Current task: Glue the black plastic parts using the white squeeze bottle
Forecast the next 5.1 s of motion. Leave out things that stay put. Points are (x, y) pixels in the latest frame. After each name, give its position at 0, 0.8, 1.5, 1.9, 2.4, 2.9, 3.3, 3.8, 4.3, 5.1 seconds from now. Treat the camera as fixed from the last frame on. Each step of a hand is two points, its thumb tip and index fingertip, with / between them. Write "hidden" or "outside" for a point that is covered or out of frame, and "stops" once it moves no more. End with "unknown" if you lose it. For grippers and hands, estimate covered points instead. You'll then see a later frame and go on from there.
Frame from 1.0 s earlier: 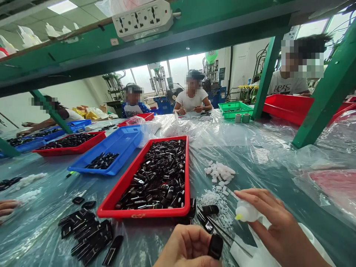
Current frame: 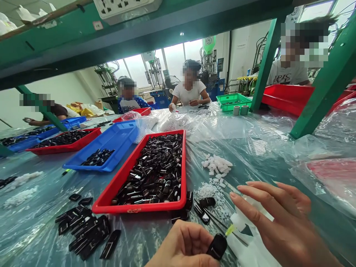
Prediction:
white squeeze bottle: (243, 217) (249, 224) (256, 232) (255, 232) (255, 232) (255, 232) (255, 233) (255, 233) (255, 233) (246, 207)
black plastic part: (217, 247) (230, 259) (232, 261) (232, 261) (232, 262) (232, 263) (231, 263) (231, 262) (230, 261) (220, 244)
left hand: (224, 266)/(218, 253) outside/(237, 266) outside/(237, 266) outside outside outside outside outside outside (230, 265)/(224, 255)

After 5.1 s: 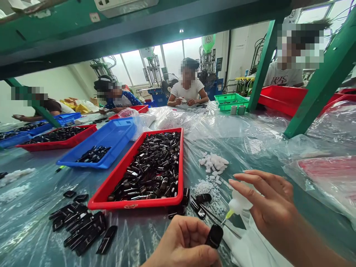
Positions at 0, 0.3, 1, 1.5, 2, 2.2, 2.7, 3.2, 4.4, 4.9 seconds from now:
white squeeze bottle: (240, 202) (239, 192) (239, 193) (240, 201) (239, 203) (238, 203) (237, 205) (237, 206) (236, 215) (235, 215)
black plastic part: (214, 237) (208, 230) (208, 229) (211, 241) (205, 232) (206, 233) (207, 235) (208, 236) (211, 240) (211, 239)
left hand: (223, 256)/(218, 248) (221, 248)/(212, 238) (218, 247)/(211, 236) outside/(213, 240) (208, 248)/(204, 236) (208, 249)/(205, 237) (211, 250)/(206, 239) (211, 251)/(207, 239) (211, 257)/(209, 244) (209, 254)/(209, 242)
right hand: (254, 191)/(231, 186) (234, 194)/(228, 181) (235, 194)/(229, 183) (243, 198)/(228, 187) (253, 197)/(229, 187) (252, 195)/(229, 187) (249, 196)/(229, 190) (251, 196)/(228, 190) (250, 206)/(228, 198) (248, 204)/(228, 197)

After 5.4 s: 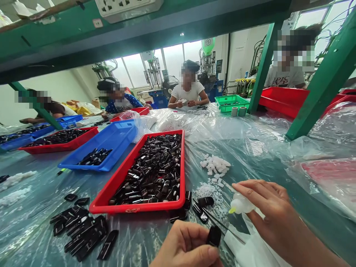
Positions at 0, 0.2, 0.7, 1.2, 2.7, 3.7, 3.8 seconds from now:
white squeeze bottle: (243, 203) (244, 195) (242, 198) (244, 211) (241, 223) (241, 217) (241, 220)
black plastic part: (213, 239) (212, 236) (212, 239) (217, 249) (215, 248) (218, 244) (219, 244)
right hand: (251, 198)/(232, 188) (242, 197)/(234, 185) (245, 198)/(231, 187) (254, 199)/(232, 195) (261, 219)/(233, 205) (251, 206)/(231, 200) (255, 208)/(231, 202)

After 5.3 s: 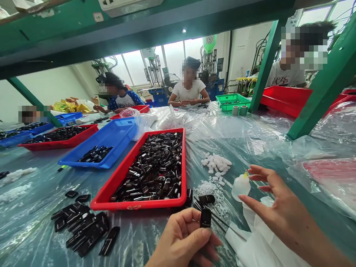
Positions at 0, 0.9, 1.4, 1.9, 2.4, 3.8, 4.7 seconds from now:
black plastic part: (206, 218) (222, 242) (219, 239) (216, 236) (138, 248) (126, 227) (126, 227)
left hand: (216, 225)/(210, 225) (231, 257)/(222, 253) unknown
right hand: (245, 191)/(249, 172) (235, 224)/(232, 235) (232, 231)/(228, 239) (235, 236)/(220, 228) (231, 236)/(221, 228) unknown

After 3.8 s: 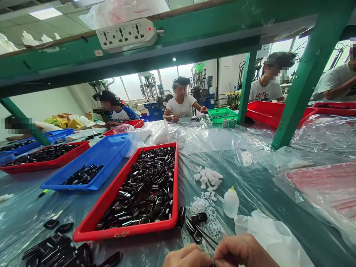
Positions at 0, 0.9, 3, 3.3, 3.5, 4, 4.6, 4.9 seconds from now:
white squeeze bottle: (231, 203) (231, 203) (232, 230) (233, 235) (233, 237) (234, 242) (234, 244) (234, 245)

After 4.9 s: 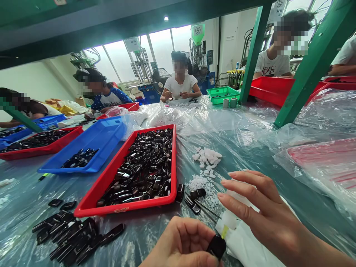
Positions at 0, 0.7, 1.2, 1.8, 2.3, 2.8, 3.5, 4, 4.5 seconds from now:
black plastic part: (216, 248) (216, 247) (217, 250) (218, 249) (210, 245) (209, 245) (208, 244) (207, 242) (210, 248)
left hand: (221, 263)/(220, 246) (220, 261)/(219, 244) outside/(219, 248) (215, 251)/(220, 242) outside/(209, 231) outside/(211, 245) outside/(210, 245) outside/(208, 244) outside/(212, 248)
right hand: (248, 209)/(222, 202) (247, 204)/(222, 199) (246, 212)/(222, 203) (246, 204)/(223, 200) (247, 201)/(224, 195) (249, 201)/(224, 196) (251, 202)/(225, 196) (249, 207)/(225, 196) (247, 204)/(224, 200)

